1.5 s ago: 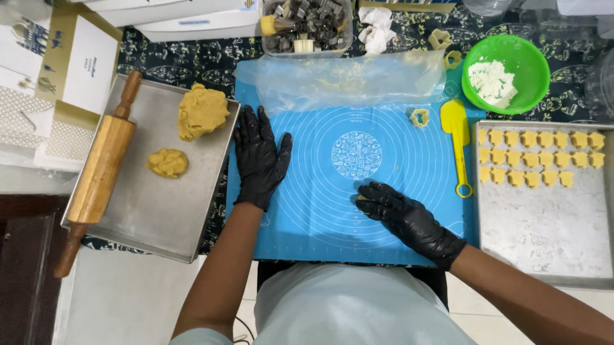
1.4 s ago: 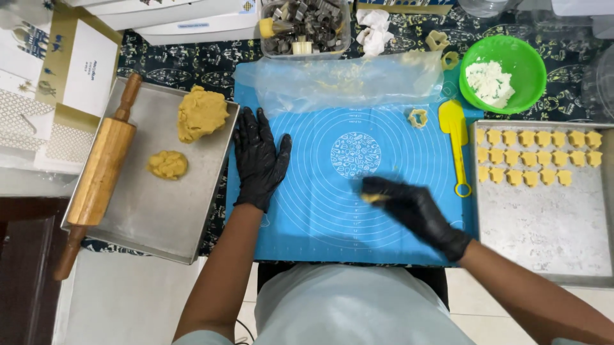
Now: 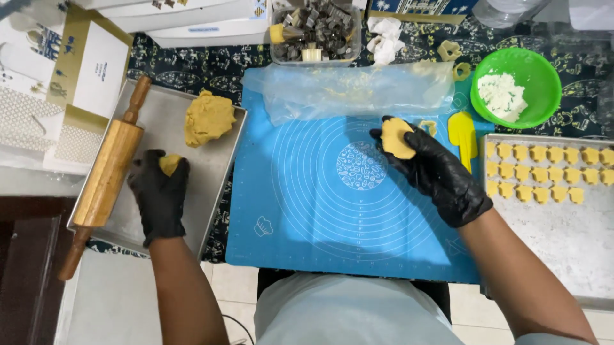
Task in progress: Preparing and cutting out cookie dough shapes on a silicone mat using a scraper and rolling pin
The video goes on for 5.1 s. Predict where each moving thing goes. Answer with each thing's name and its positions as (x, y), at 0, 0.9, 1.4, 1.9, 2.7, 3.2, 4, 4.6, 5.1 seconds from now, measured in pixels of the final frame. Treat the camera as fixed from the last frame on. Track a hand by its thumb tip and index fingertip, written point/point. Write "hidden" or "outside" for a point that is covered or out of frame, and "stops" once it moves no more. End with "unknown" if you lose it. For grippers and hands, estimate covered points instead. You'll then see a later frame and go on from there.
clear plastic sheet: (355, 92) (355, 92) (355, 92) (355, 92) (363, 100) (355, 159) (360, 173) stops
piece of yellow cookie dough: (397, 138) (414, 171) (353, 167) (359, 161) stops
small lump of yellow dough: (170, 165) (168, 160) (183, 175) stops
left hand: (183, 154)/(162, 147) (189, 142)/(172, 145) (198, 155)/(155, 146) (309, 132)/(307, 96) (328, 120)/(326, 107) (324, 225)/(321, 211) (362, 161)/(362, 117) (411, 150)/(405, 105) (401, 143)/(393, 102)
right hand: (399, 126)/(392, 118) (403, 137)/(401, 163) (355, 171)/(342, 147) (431, 139)/(439, 126) (409, 131)/(411, 112) (402, 235)/(396, 219) (436, 210)/(427, 169) (435, 197)/(426, 153) (443, 195)/(438, 147)

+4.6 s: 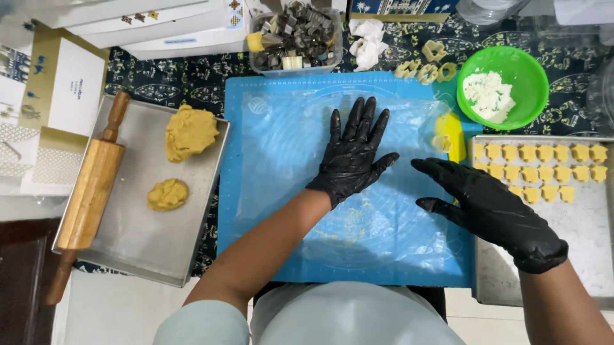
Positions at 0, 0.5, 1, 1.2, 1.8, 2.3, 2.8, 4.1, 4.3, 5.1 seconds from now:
wooden rolling pin: (91, 195) (91, 195) (91, 195) (91, 195) (99, 192) (78, 201) (349, 176) (347, 154) (348, 150) (347, 174)
left hand: (398, 155)/(390, 111) (388, 149)/(378, 108) (128, 160)/(116, 133) (72, 207)/(46, 193) (120, 226)/(77, 225) (102, 223)/(65, 230) (334, 195)/(332, 156) (333, 115)/(314, 102) (327, 107)/(307, 94) (333, 162)/(324, 151)
right hand: (423, 205)/(412, 161) (430, 204)/(422, 156) (337, 165)/(331, 122) (289, 165)/(284, 116) (294, 165)/(293, 117) (351, 127)/(352, 83) (359, 169)/(365, 154) (358, 138)/(360, 112) (357, 124)/(359, 99) (354, 180)/(357, 153)

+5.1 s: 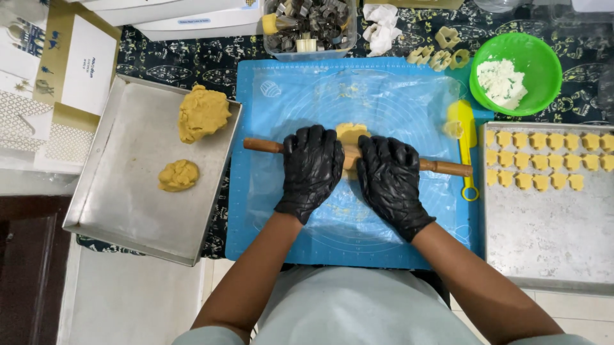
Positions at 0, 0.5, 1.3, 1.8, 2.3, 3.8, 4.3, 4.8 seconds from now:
wooden rolling pin: (353, 157) (354, 163) (353, 165) (353, 169) (354, 182) (355, 143) (353, 181) (354, 151)
left hand: (340, 143)/(331, 134) (339, 166)/(334, 141) (342, 138)/(324, 137) (342, 152)/(334, 135) (338, 173)/(331, 158) (329, 91)/(319, 95) (331, 166)/(322, 163) (324, 112)/(316, 115)
right hand: (359, 165)/(363, 138) (363, 178)/(359, 152) (352, 149)/(358, 133) (357, 148)/(367, 145) (355, 172)/(367, 157) (360, 90)/(371, 84) (360, 165)/(359, 140) (362, 101)/(367, 80)

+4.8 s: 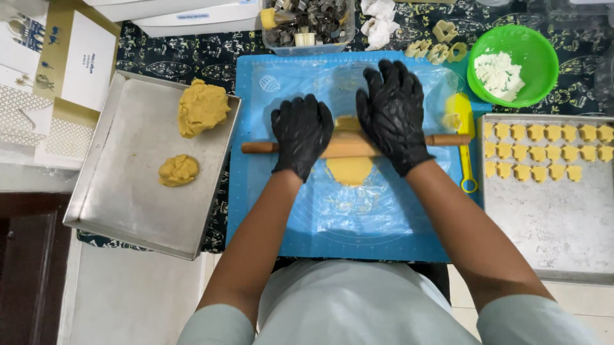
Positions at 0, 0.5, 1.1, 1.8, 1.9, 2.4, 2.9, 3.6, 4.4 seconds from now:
wooden rolling pin: (353, 145) (351, 138) (352, 120) (351, 126) (350, 129) (351, 102) (350, 113) (349, 162) (298, 163)
left hand: (322, 105)/(314, 109) (336, 98)/(325, 97) (335, 83)/(321, 75) (340, 100)/(326, 86) (339, 107)/(326, 92) (335, 55)/(326, 56) (335, 78)/(323, 65) (333, 171)/(328, 144) (274, 193)/(259, 165)
right hand: (360, 94)/(365, 73) (348, 116)/(351, 93) (346, 84)/(344, 63) (350, 101)/(350, 80) (352, 108)/(352, 88) (347, 42)/(349, 23) (352, 75)/(356, 56) (359, 181)/(358, 142) (425, 179)/(435, 139)

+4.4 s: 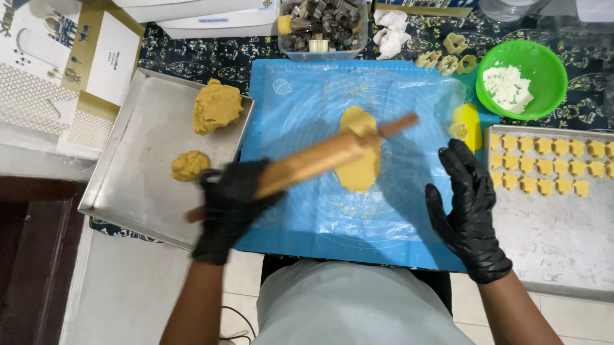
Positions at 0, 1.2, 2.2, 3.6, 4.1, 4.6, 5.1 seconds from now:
wooden rolling pin: (305, 165) (118, 152) stops
clear plastic sheet: (361, 159) (357, 157) (364, 99) (367, 91) stops
small pale yellow cookie cutter: (459, 130) (459, 130) hidden (461, 121) (365, 168) (347, 173) (351, 177)
left hand: (279, 193)/(267, 166) (230, 186)/(211, 160) (293, 64)/(311, 52) (292, 124)/(311, 95) (301, 136)/(318, 113) stops
right hand: (428, 187)/(439, 148) (406, 239)/(403, 220) (425, 86)/(420, 80) (450, 133)/(467, 111) (361, 175)/(359, 152) (340, 182)/(341, 166) (342, 185)/(346, 168)

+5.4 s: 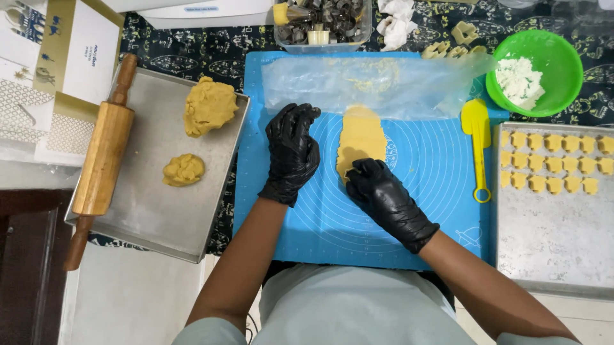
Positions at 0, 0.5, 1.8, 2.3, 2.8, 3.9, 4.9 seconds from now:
small pale yellow cookie cutter: (353, 176) (359, 153) (354, 166) (366, 159) (367, 161) (371, 178) (370, 175)
left hand: (303, 136)/(316, 111) (307, 135)/(316, 110) (303, 139)/(323, 117) (305, 138)/(324, 118) (304, 136)/(324, 119) (303, 137)/(325, 122) (303, 137)/(326, 125)
right hand: (349, 179)/(349, 164) (345, 164)/(350, 139) (343, 162)/(346, 149) (358, 168)/(359, 149) (355, 169)/(362, 153) (360, 186)/(363, 166) (357, 181)/(366, 169)

